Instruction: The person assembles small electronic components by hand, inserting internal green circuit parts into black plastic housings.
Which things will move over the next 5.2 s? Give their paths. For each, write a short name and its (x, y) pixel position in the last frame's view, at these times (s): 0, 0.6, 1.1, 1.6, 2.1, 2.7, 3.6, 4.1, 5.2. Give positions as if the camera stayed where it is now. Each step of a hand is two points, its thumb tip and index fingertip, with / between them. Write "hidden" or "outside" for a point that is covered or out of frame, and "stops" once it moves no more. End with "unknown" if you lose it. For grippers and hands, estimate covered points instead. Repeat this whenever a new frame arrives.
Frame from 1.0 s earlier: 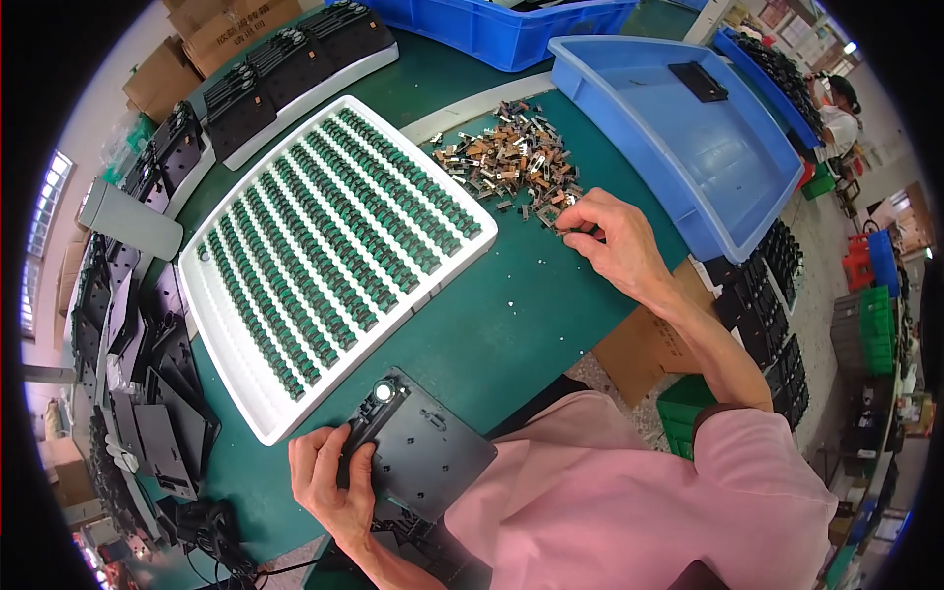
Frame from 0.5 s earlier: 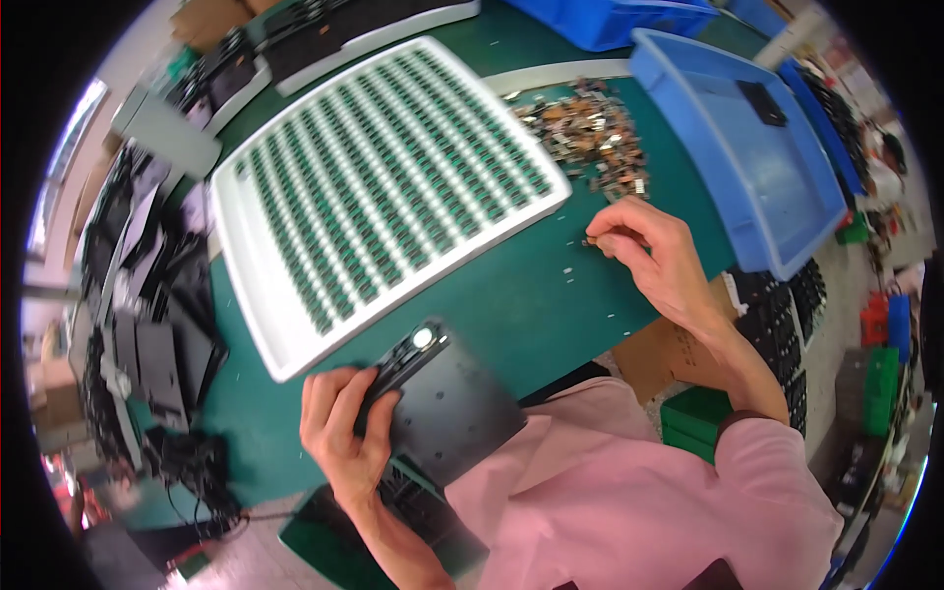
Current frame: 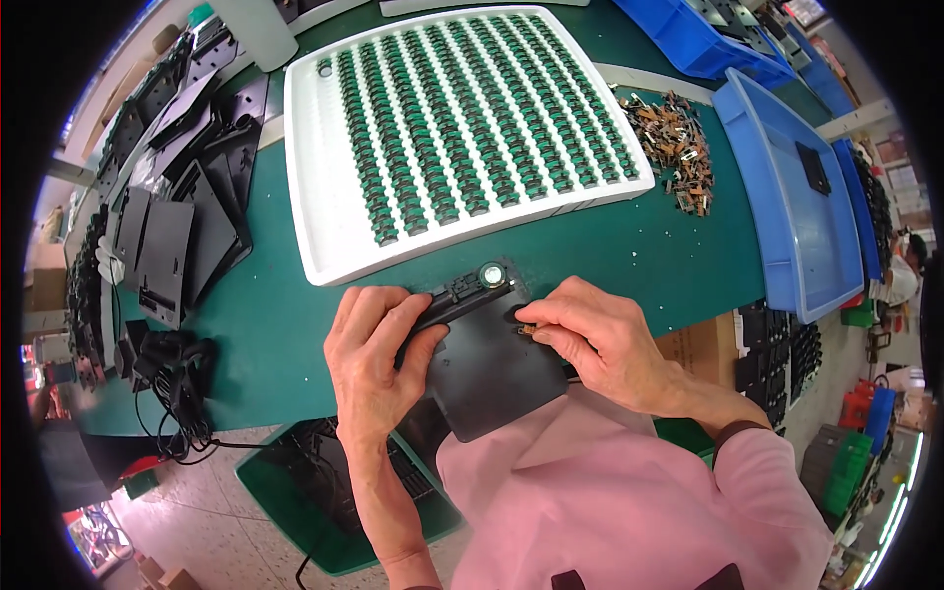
black plastic housing plate: (484, 351) hidden hidden (485, 349) (486, 349) (483, 345) (486, 351) (468, 341) (810, 180)
small brown and metal component: (525, 329) (524, 333) (528, 348) (532, 344) (530, 330) (523, 325) (525, 329) (507, 321) (819, 200)
right hand: (539, 338)/(528, 318) (551, 339)/(539, 327) (551, 351)/(522, 338) (541, 357)/(535, 333) (541, 344)/(535, 324) (551, 347)/(540, 304) (527, 353)/(517, 307) (541, 370)/(524, 323) (803, 194)/(803, 195)

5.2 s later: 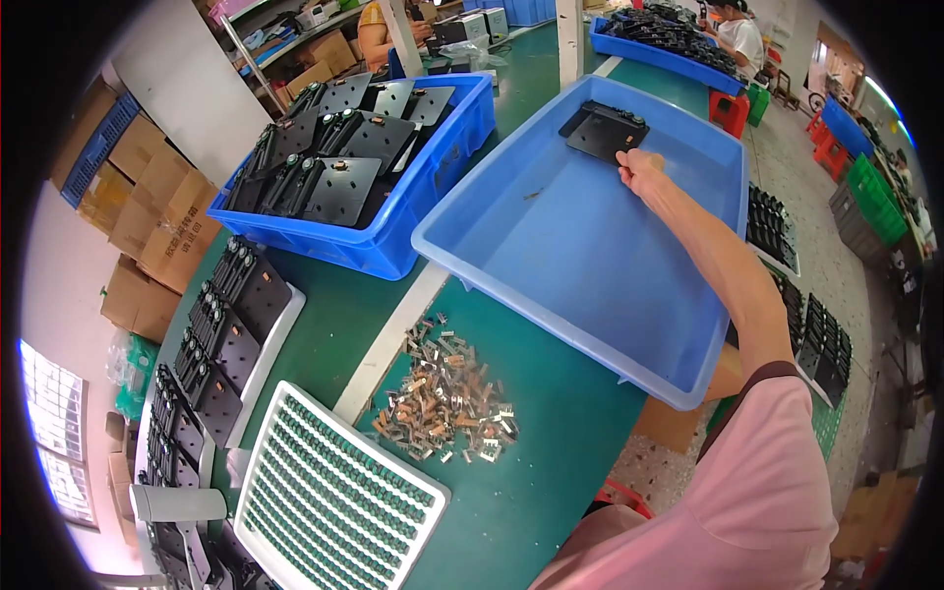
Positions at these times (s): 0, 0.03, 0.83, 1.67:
small brown and metal component: (630, 140) (625, 140) (609, 137) (608, 137)

